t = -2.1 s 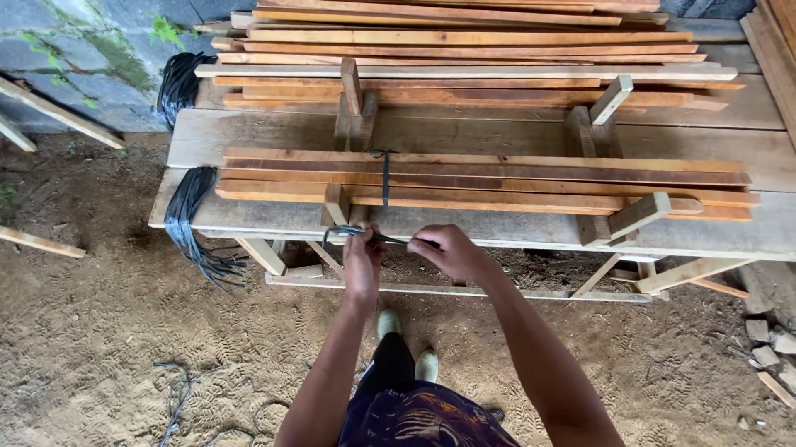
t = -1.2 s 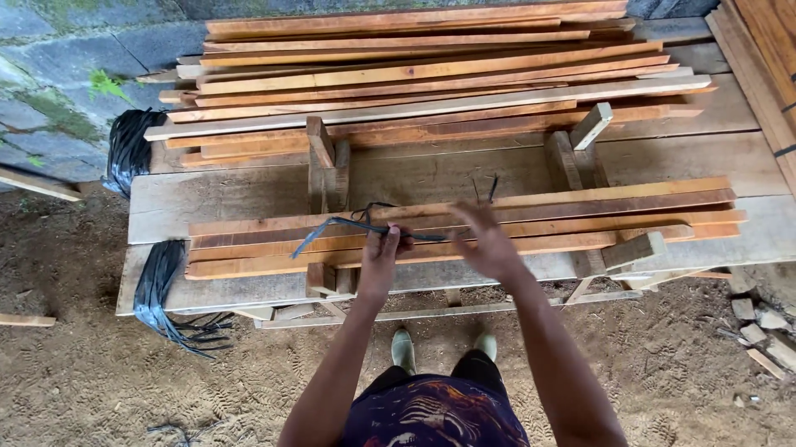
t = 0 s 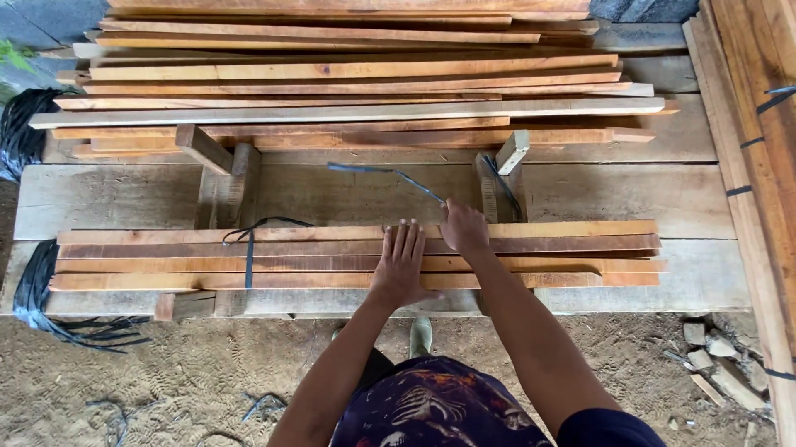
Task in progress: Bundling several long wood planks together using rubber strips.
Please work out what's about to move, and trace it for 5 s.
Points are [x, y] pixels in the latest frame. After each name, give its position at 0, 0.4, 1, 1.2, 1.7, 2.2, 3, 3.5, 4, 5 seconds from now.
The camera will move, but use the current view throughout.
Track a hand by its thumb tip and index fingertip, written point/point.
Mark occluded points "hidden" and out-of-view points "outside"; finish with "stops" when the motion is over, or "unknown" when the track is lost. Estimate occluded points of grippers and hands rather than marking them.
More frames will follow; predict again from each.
black rubber strip: [448, 206] [450, 214] [445, 209] [446, 213] [445, 217] [441, 210] [452, 257] [457, 284] [470, 245] [456, 223]
left hand: [437, 303]/[423, 235] [429, 292]/[420, 231] [429, 294]/[419, 236] [431, 297]/[433, 274] [437, 293]/[433, 284] [453, 276]/[443, 281] [444, 305]/[449, 301] [443, 312]/[449, 304] [466, 267]/[469, 265] [455, 195]/[449, 197]
right hand: [443, 209]/[447, 217] [444, 211]/[449, 220] [443, 217]/[441, 211] [443, 218]/[440, 215] [443, 215]/[442, 221] [443, 212]/[443, 208] [456, 266]/[454, 250] [465, 300]/[460, 298] [483, 226]/[472, 215] [463, 200]/[461, 201]

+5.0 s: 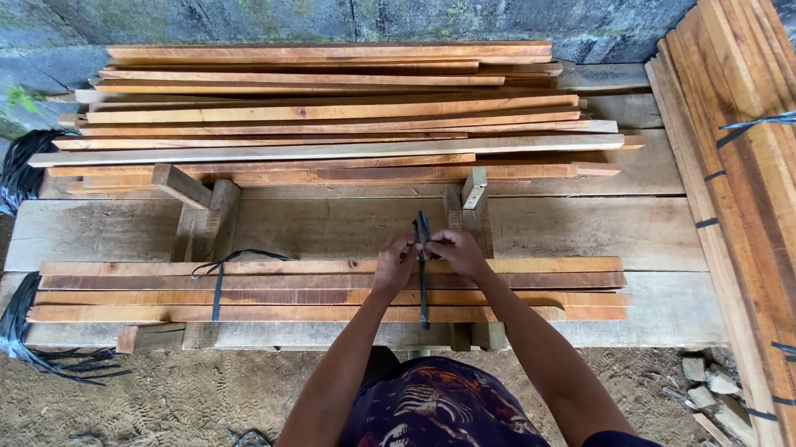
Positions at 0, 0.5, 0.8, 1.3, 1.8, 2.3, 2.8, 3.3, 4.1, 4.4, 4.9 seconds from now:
left hand: [420, 240]/[416, 241] [425, 250]/[423, 245] [427, 251]/[424, 244] [426, 247]/[426, 249] [427, 250]/[425, 262] [423, 242]/[414, 269] [421, 239]/[423, 251] [404, 251]/[400, 256] [416, 243]/[422, 260] [410, 245]/[422, 262] [426, 260]/[427, 275]
right hand: [429, 244]/[429, 244] [435, 244]/[434, 240] [429, 248]/[429, 245] [440, 245]/[438, 240] [434, 252]/[427, 244] [434, 248]/[426, 238] [434, 251]/[426, 239] [459, 245]/[461, 251] [427, 206]/[427, 222] [417, 209]/[418, 226] [411, 227]/[415, 241]

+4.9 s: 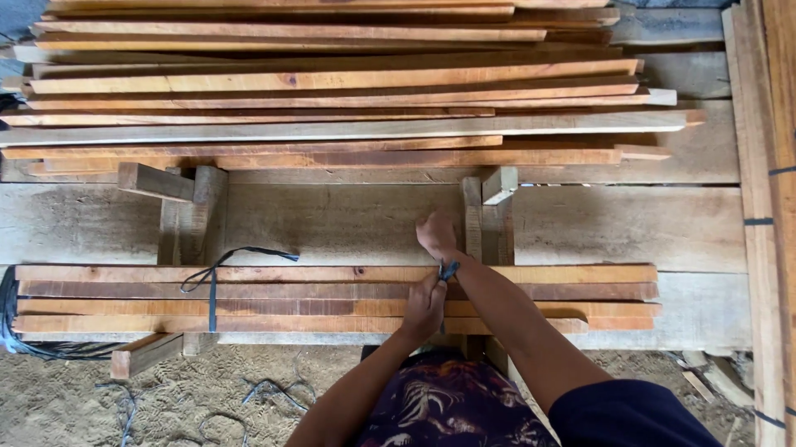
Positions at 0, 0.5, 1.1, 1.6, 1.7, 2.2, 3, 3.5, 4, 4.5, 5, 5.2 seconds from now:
black rubber strip: [444, 281] [446, 285] [445, 290] [448, 284] [447, 287] [444, 292] [448, 283] [455, 292] [449, 301] [449, 299] [450, 302] [453, 307]
left hand: [441, 283]/[442, 301] [435, 263]/[441, 283] [437, 285]/[444, 302] [444, 277]/[447, 296] [441, 270]/[444, 292] [437, 289]/[445, 307] [443, 274]/[453, 290] [446, 278]/[446, 294] [440, 254]/[434, 271] [432, 246]/[436, 260] [448, 275]/[437, 295] [448, 278]/[437, 301]
right hand: [422, 221]/[425, 237] [432, 212]/[435, 227] [426, 222]/[431, 239] [428, 214]/[431, 232] [432, 215]/[435, 232] [433, 212]/[438, 232] [425, 219]/[429, 236] [458, 209]/[459, 230] [467, 280]/[469, 285] [462, 302]/[446, 283] [460, 295]/[445, 280] [462, 306]/[447, 289]

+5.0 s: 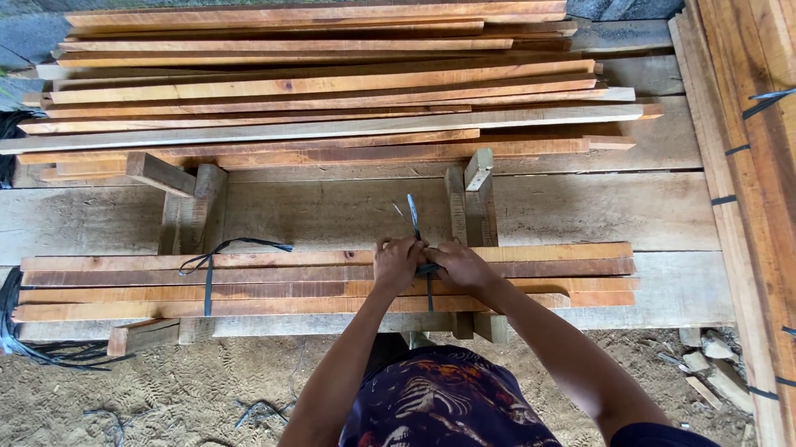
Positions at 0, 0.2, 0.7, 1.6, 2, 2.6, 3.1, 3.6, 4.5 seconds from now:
left hand: [423, 241]/[415, 262] [423, 243]/[414, 267] [428, 237]/[422, 255] [433, 253]/[431, 250] [432, 247]/[428, 250] [429, 250]/[423, 254] [425, 260]/[419, 246] [423, 253]/[410, 253] [422, 256]/[410, 252]
right hand: [438, 265]/[423, 251] [439, 273]/[424, 258] [447, 273]/[430, 262] [421, 227]/[423, 210] [435, 256]/[438, 241] [426, 259]/[428, 256] [425, 256]/[426, 251] [424, 254]/[424, 250] [427, 246]/[428, 254]

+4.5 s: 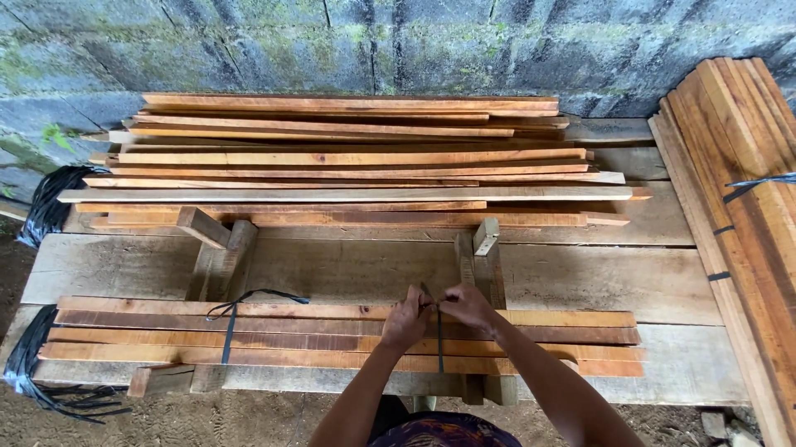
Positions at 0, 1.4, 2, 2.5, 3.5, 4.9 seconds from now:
bundle of long wood planks: [345, 337] [345, 337] [345, 337] [345, 337] [345, 337] [323, 327]
black rubber strip: [439, 322] [438, 323] [437, 323] [438, 324] [436, 325] [426, 307]
left hand: [434, 310]/[422, 306] [438, 307]/[432, 310] [436, 310]/[428, 310] [434, 318]/[429, 326] [425, 302]/[423, 323] [279, 355]/[286, 302]
right hand: [439, 301]/[439, 308] [439, 291]/[448, 306] [440, 296]/[440, 301] [430, 277]/[438, 279] [432, 278]/[435, 281] [391, 353]/[394, 304]

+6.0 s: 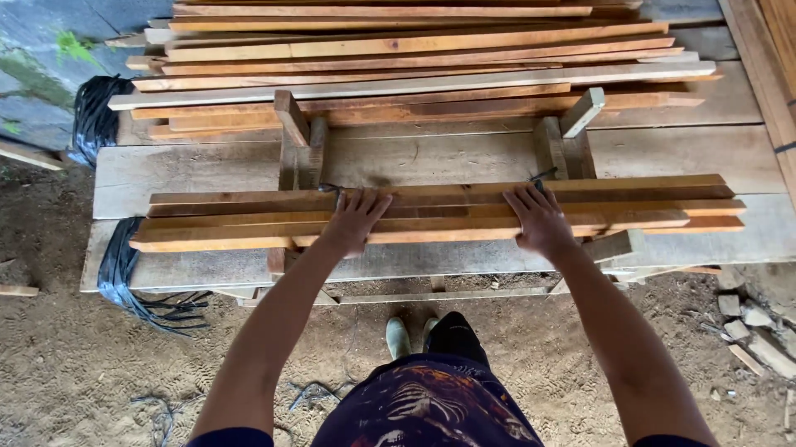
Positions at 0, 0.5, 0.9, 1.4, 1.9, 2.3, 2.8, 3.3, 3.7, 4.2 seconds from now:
bundle of long wood planks: [438, 214] [447, 194] [450, 182] [446, 181] [449, 177] [450, 179] [451, 185] [428, 188] [417, 189] [428, 180]
black rubber strip: [540, 181] [539, 192] [539, 200] [536, 198] [543, 190] [550, 182] [561, 171] [537, 181] [522, 182] [530, 171]
left hand: [364, 238]/[392, 196] [369, 206]/[386, 183] [383, 199]/[384, 165] [388, 194]/[386, 163] [390, 193]/[386, 159] [394, 194]/[392, 161] [255, 204]/[245, 167] [239, 209]/[224, 179] [198, 182]/[187, 161] [161, 170]/[182, 170]
right hand: [521, 234]/[504, 191] [523, 207]/[512, 175] [511, 195]/[504, 154] [513, 191]/[523, 163] [513, 189]/[522, 158] [511, 190]/[524, 162] [373, 203]/[394, 175] [315, 204]/[336, 182] [320, 202]/[337, 176] [288, 203]/[311, 174]

